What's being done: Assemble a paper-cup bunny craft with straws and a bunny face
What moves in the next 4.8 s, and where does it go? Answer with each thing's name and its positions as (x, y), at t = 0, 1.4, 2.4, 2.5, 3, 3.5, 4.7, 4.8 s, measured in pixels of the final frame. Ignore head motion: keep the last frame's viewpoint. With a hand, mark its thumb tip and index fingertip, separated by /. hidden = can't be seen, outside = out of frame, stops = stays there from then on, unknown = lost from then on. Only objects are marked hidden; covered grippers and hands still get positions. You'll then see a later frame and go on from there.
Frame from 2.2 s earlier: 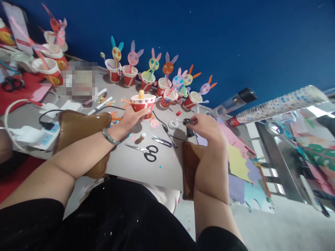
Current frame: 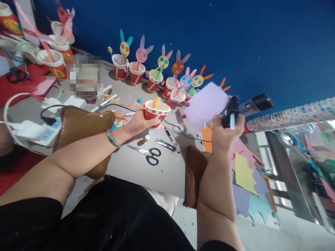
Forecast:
red paper cup with straws: (156, 112) (157, 116) (160, 117) (160, 118) (162, 123) stops
black hot glue gun: (231, 113) hidden (193, 125) (189, 126) (185, 128) stops
lilac paper sheet: (206, 104) hidden (218, 139) stops
left hand: (162, 121)/(159, 112) (162, 123)/(159, 115) (165, 128)/(163, 116) (166, 130)/(164, 116) (166, 133)/(167, 116) stops

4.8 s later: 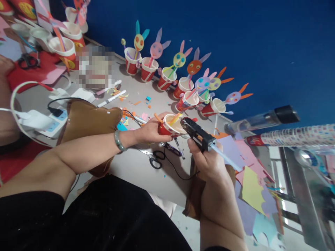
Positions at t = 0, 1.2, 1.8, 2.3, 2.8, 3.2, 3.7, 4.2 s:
red paper cup with straws: (172, 126) (171, 126) (172, 127) (171, 127) (159, 103) (158, 103) (160, 106) (161, 107)
black hot glue gun: (198, 134) (198, 134) (199, 134) (195, 136) (209, 140) (184, 150) (188, 150) (190, 143)
left hand: (173, 139)/(178, 121) (173, 140)/(179, 122) (173, 140)/(179, 122) (175, 140)/(179, 122) (167, 108)/(161, 104) (165, 106)/(161, 102) (167, 111)/(163, 109) (167, 112)/(161, 110)
right hand: (187, 138)/(194, 144) (188, 139)/(195, 144) (189, 139)/(195, 143) (188, 140)/(193, 143) (200, 144)/(201, 141) (185, 156)/(186, 150) (188, 156)/(191, 151) (190, 147)/(194, 142)

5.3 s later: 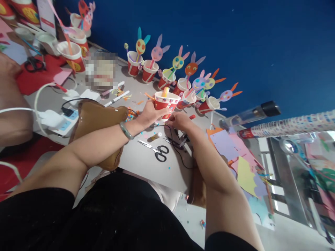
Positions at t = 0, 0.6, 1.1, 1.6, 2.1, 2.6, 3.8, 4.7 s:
red paper cup with straws: (166, 105) (166, 106) (167, 106) (172, 114) (177, 122) (179, 124) (179, 126) (179, 128)
pink bunny face with orange ears: hidden hidden hidden (209, 104) (208, 105) (206, 108) (201, 108) (203, 110)
left hand: (173, 111)/(165, 109) (175, 112)/(166, 108) (175, 112)/(167, 107) (178, 121)/(174, 113) (182, 132)/(180, 119) (184, 138)/(184, 117) (180, 140)/(183, 120) (179, 142)/(182, 121)
right hand: (167, 122)/(169, 122) (170, 122)/(169, 121) (170, 122)/(169, 121) (211, 103)/(214, 107) (202, 108)/(202, 109) (198, 110)/(200, 111) (193, 111)/(200, 113) (189, 116)/(193, 115)

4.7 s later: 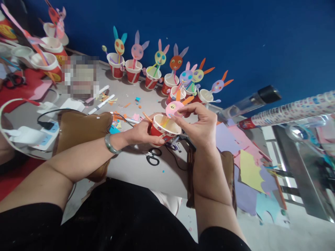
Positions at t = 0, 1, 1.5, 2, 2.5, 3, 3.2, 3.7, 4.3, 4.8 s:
pink bunny face with orange ears: (174, 109) (174, 110) (176, 111) (175, 112) (173, 108) (176, 112) stops
left hand: (165, 145)/(168, 121) (165, 146)/(168, 123) (165, 146)/(170, 124) (166, 146)/(169, 124) (166, 142)/(168, 127) (166, 146)/(170, 131) stops
right hand: (173, 115)/(177, 113) (170, 116)/(177, 115) (171, 116)/(187, 116) (170, 116)/(185, 115) (176, 111)/(191, 110) (170, 118)/(184, 98) (168, 120)/(181, 99) (167, 121)/(179, 101) (167, 122)/(178, 101) (170, 118)/(180, 98)

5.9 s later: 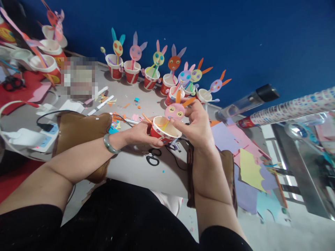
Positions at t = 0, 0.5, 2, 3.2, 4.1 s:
red paper cup with straws: (165, 130) (165, 131) (145, 103) (153, 109) (160, 111)
pink bunny face with orange ears: (175, 112) (175, 113) (141, 79) (154, 90) (166, 95)
left hand: (166, 146)/(170, 130) (166, 148)/(170, 131) (155, 108)/(151, 101) (157, 117)/(154, 107) (150, 114)/(148, 100)
right hand: (167, 119)/(175, 98) (166, 119)/(176, 99) (165, 120)/(173, 110) (145, 147)/(143, 138) (165, 116)/(163, 115)

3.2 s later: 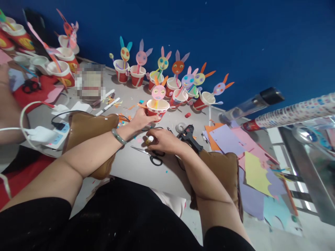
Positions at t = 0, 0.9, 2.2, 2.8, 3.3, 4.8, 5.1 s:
red paper cup with straws: (157, 110) (164, 113) (163, 112) (159, 109) (158, 108) (158, 107) (161, 109)
pink bunny face with orange ears: (159, 92) (170, 97) (165, 93) (157, 93) (156, 87) (156, 89) (158, 94)
small purple thread snips: (169, 145) (169, 145) (169, 145) (167, 144) (166, 141) (178, 130) (170, 133)
left hand: (162, 118)/(158, 109) (154, 116)/(152, 102) (164, 119)/(161, 106) (161, 110)/(157, 98) (160, 113)/(156, 93) (157, 110)/(155, 94) (159, 111)/(156, 100)
right hand: (149, 147)/(147, 138) (168, 117)/(167, 117) (173, 117)/(175, 106) (173, 145)/(174, 145) (172, 143)/(174, 139) (174, 133)/(181, 132) (171, 126)/(170, 138)

